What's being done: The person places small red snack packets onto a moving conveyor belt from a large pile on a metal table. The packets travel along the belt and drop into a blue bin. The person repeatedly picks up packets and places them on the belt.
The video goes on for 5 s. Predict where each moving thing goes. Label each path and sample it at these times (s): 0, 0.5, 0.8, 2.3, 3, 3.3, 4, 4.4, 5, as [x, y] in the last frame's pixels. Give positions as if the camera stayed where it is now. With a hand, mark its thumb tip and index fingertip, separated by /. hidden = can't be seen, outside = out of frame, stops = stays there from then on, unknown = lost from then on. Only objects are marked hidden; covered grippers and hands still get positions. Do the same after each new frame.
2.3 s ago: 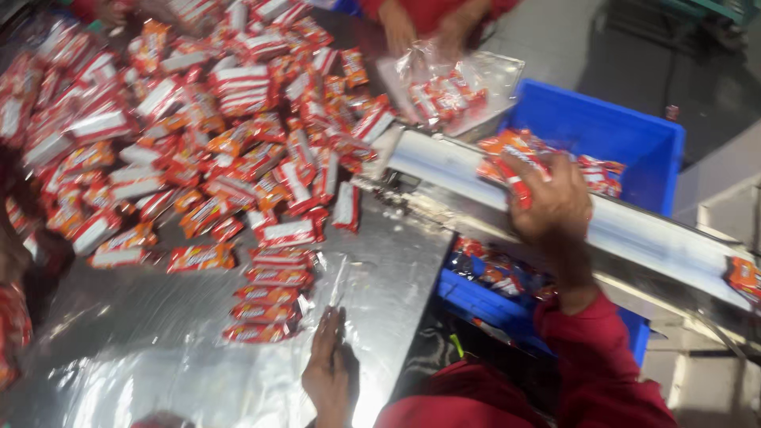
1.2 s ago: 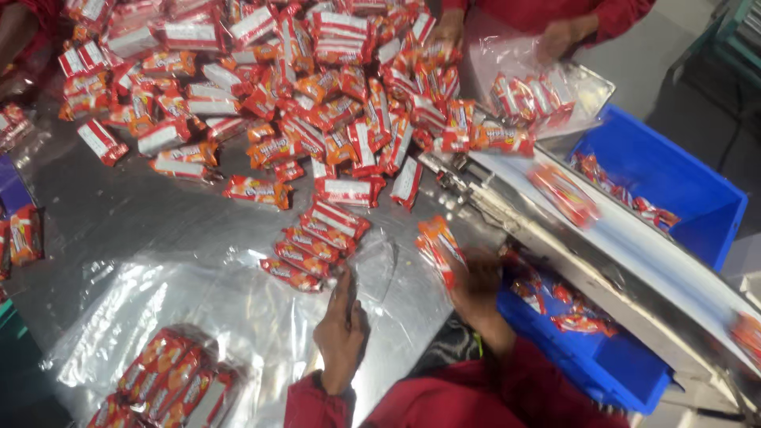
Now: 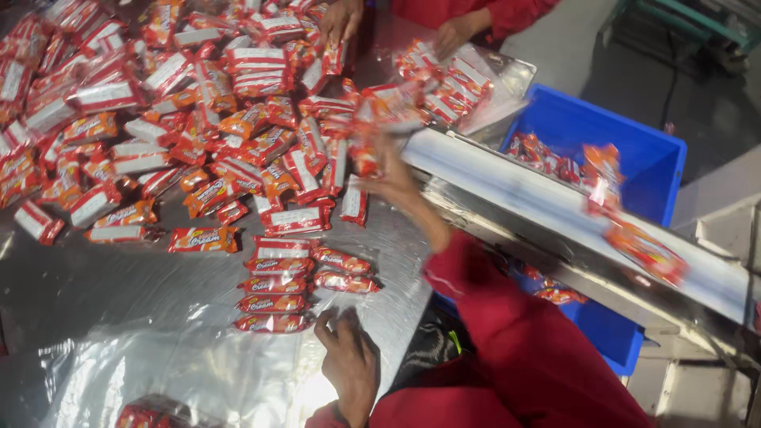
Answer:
clear plastic bag of snack packets: [297, 285] [280, 304] [274, 303] [275, 291] [95, 279] [25, 351] stops
clear plastic bag of snack packets: hidden hidden hidden hidden hidden [289, 373] [282, 373] [276, 355] [266, 342]
bunch of red snack packets: [345, 271] [333, 275] [329, 274] hidden hidden hidden hidden hidden hidden
bunch of red snack packets: hidden [502, 186] [486, 168] [306, 323] hidden hidden hidden hidden hidden
orange-red snack packet: hidden [312, 247] [312, 247] [312, 247] [312, 247] [330, 299] hidden hidden hidden
bunch of red snack packets: hidden hidden hidden hidden hidden hidden [535, 174] [498, 151] [337, 290]
left hand: [357, 327]/[348, 309] [351, 333]/[334, 296] [346, 340]/[336, 296] [329, 366]/[299, 323] [320, 385]/[278, 364] [311, 387]/[302, 380] [337, 370]/[332, 362] [320, 363]/[316, 356] [295, 331]/[296, 327]
right hand: [351, 188]/[371, 127] [478, 192]/[491, 152] [487, 195]/[490, 173] [340, 347]/[321, 287] [265, 300]/[239, 270] [344, 304]/[337, 288] [520, 191]/[529, 164] [492, 194]/[510, 137] [354, 324]/[351, 268]

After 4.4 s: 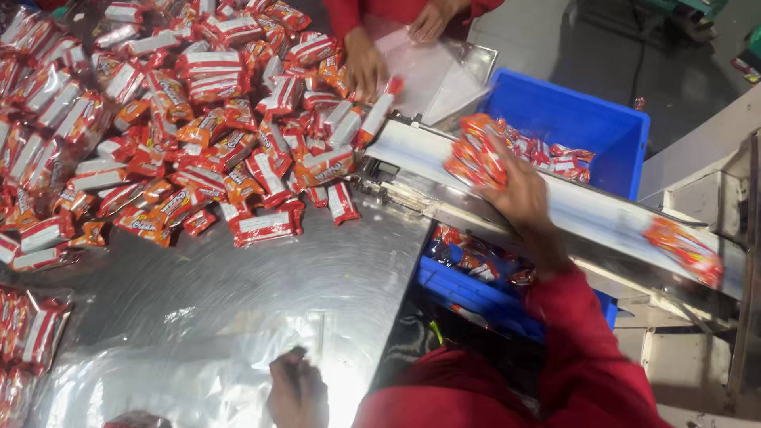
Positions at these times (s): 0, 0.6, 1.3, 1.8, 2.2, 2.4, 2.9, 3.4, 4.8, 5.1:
clear plastic bag of snack packets: [262, 357] [255, 342] [297, 290] [319, 265] [322, 264] [325, 262] [300, 272] [254, 309] [265, 301] [273, 296]
bunch of red snack packets: [478, 155] [321, 293] [301, 287] [321, 261] [324, 261] [327, 257] hidden hidden hidden hidden
bunch of red snack packets: hidden hidden hidden [482, 182] [460, 179] [369, 320] [294, 277] hidden hidden hidden
bunch of red snack packets: hidden hidden hidden hidden hidden hidden hidden hidden [335, 226] [319, 287]
left hand: [305, 365]/[302, 358] [280, 333]/[282, 329] [338, 343]/[330, 325] [342, 335]/[331, 305] [349, 332]/[335, 299] [353, 336]/[330, 292] [359, 341]/[349, 292] [312, 331]/[309, 293] [310, 346]/[282, 309] [334, 344]/[318, 304]
right hand: [473, 197]/[489, 140] [337, 326]/[335, 271] [327, 306]/[337, 276] [495, 200]/[499, 163] [456, 216]/[460, 180] [379, 314]/[366, 276] [324, 322]/[310, 282] [384, 258]/[374, 232] [344, 266]/[327, 221] [325, 308]/[325, 273]

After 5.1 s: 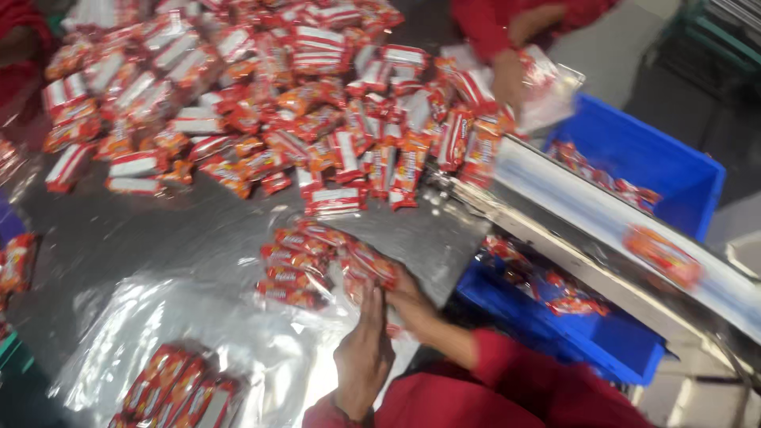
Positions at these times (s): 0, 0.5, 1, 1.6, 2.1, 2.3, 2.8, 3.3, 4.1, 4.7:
clear plastic bag of snack packets: [323, 271] [322, 266] [334, 258] [297, 274] [309, 279] [190, 258] [110, 250] stops
clear plastic bag of snack packets: hidden hidden hidden hidden hidden hidden [287, 307] [295, 332] [290, 330] [287, 325]
bunch of red snack packets: [366, 271] [359, 259] [370, 250] hidden hidden hidden hidden hidden hidden hidden
bunch of red snack packets: hidden [564, 195] [535, 169] [365, 296] [349, 296] hidden hidden hidden hidden hidden
orange-red snack packet: hidden hidden hidden [418, 245] [418, 245] [418, 245] [373, 268] hidden hidden hidden
bunch of red snack packets: hidden hidden hidden hidden hidden hidden hidden [528, 154] [468, 136] [336, 126]
left hand: [375, 326]/[368, 285] [362, 303]/[353, 288] [373, 323]/[379, 286] [363, 325]/[338, 282] [347, 336]/[320, 302] [346, 349]/[312, 318] [348, 338]/[337, 332] [367, 349]/[354, 339] [364, 346]/[358, 343] [359, 348]/[358, 346]
right hand: [370, 292]/[373, 259] [547, 213]/[567, 177] [527, 196]/[542, 168] [367, 296]/[383, 276] [365, 297]/[371, 262] [323, 301]/[303, 270] [398, 288]/[383, 265] [517, 184]/[527, 158] [454, 163]/[482, 117] [339, 166]/[341, 125]

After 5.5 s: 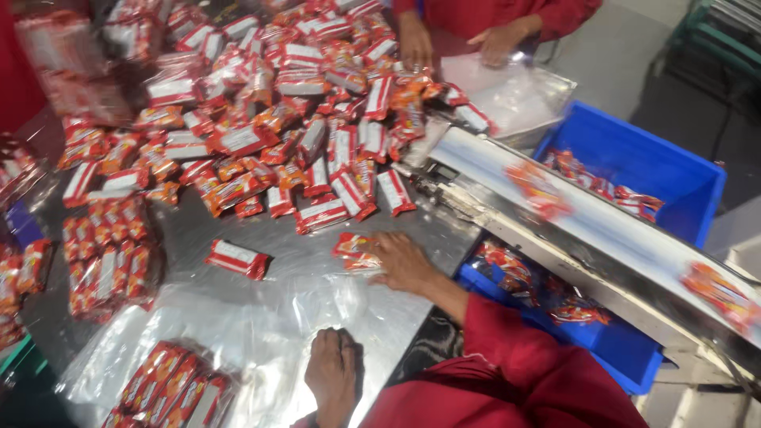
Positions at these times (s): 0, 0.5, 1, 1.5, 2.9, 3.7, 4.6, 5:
clear plastic bag of snack packets: [285, 327] [284, 322] [297, 324] [330, 302] [371, 250] [321, 259] [322, 272] [316, 270]
bunch of red snack packets: [359, 252] [458, 135] [348, 284] [369, 292] [372, 237] hidden hidden hidden
bunch of red snack packets: hidden hidden hidden hidden [407, 288] [305, 267] hidden hidden
left hand: [346, 340]/[343, 339] [346, 334]/[347, 325] [323, 312]/[321, 302] [349, 329]/[333, 285] [387, 304]/[367, 269] [383, 331]/[382, 282] [363, 325]/[353, 281] [359, 334]/[360, 302]
right hand: [370, 264]/[361, 239] [453, 172]/[474, 121] [354, 317]/[350, 269] [367, 310]/[362, 278] [419, 286]/[407, 248] [333, 283]/[328, 256] [443, 164]/[460, 115] [463, 160]/[468, 129]

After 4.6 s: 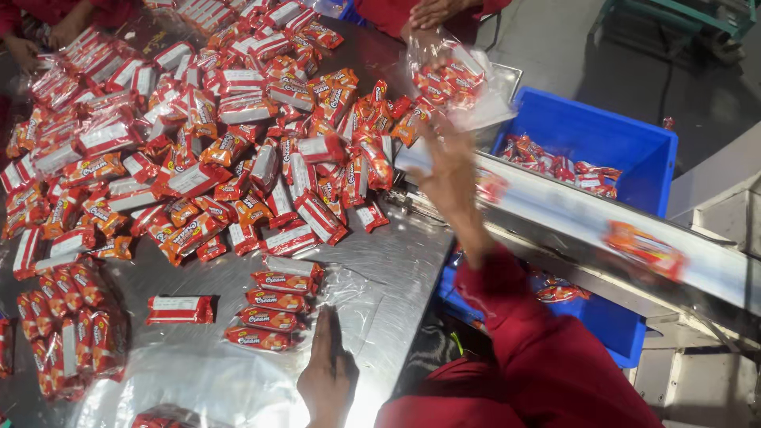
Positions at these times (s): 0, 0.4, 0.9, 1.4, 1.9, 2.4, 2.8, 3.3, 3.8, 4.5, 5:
clear plastic bag of snack packets: [291, 303] [285, 303] [277, 300] [290, 301] [278, 293] [297, 294] [278, 301] [246, 317] [168, 298] stops
bunch of red snack packets: hidden [413, 154] [403, 155] [325, 284] [316, 280] [337, 283] hidden hidden hidden hidden hidden
bunch of red snack packets: hidden hidden hidden hidden [417, 220] [394, 211] [356, 320] [301, 324] hidden hidden hidden
left hand: [342, 351]/[325, 307] [339, 361]/[335, 328] [336, 362]/[316, 313] [361, 340]/[335, 296] [339, 327]/[325, 312] [345, 339]/[332, 312] [344, 353]/[307, 317] [313, 376]/[289, 340] [278, 410]/[266, 399] [303, 398]/[291, 383] [289, 393]/[279, 391]
right hand: [397, 176]/[405, 127] [417, 168]/[416, 138] [411, 198]/[405, 157] [339, 301]/[343, 254] [425, 242]/[425, 217] [396, 233]/[396, 198] [361, 319]/[370, 295] [333, 330]/[330, 290] [340, 326]/[315, 297] [377, 188]/[383, 137] [439, 169]/[438, 141]

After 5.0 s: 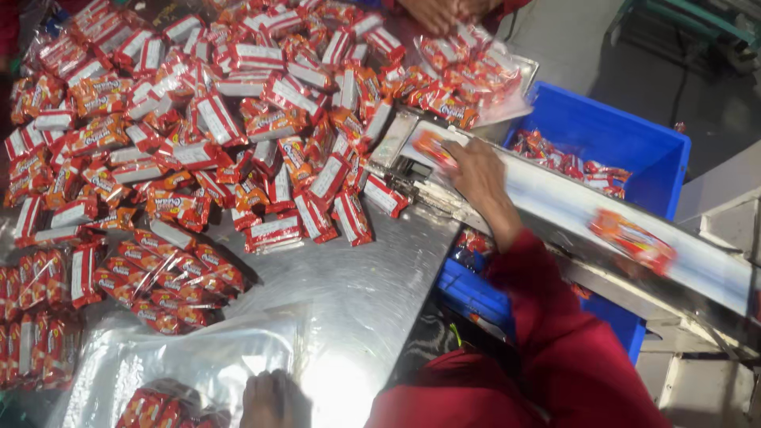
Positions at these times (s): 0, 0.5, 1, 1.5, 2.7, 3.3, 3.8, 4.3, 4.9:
clear plastic bag of snack packets: [220, 363] [228, 365] [295, 340] [329, 327] [352, 288] [336, 267] [351, 266] [316, 272] [289, 272]
bunch of red snack packets: [435, 149] [434, 138] [344, 292] [335, 342] [350, 286] [332, 261] [349, 256] [307, 260] hidden
bunch of red snack packets: hidden hidden hidden hidden hidden hidden [465, 142] [354, 297] [286, 289]
left hand: [286, 377]/[277, 374] [283, 378]/[282, 375] [349, 335]/[346, 331] [300, 360]/[289, 338] [396, 374]/[395, 364] [360, 320]/[346, 296] [373, 330]/[368, 292] [352, 332]/[314, 296] [359, 336]/[338, 292]
right hand: [445, 160]/[444, 132] [436, 158]/[445, 131] [364, 313]/[357, 250] [345, 345]/[327, 307] [364, 310]/[361, 262] [462, 256]/[474, 230] [454, 177]/[477, 136] [352, 325]/[354, 289] [326, 304]/[307, 284]

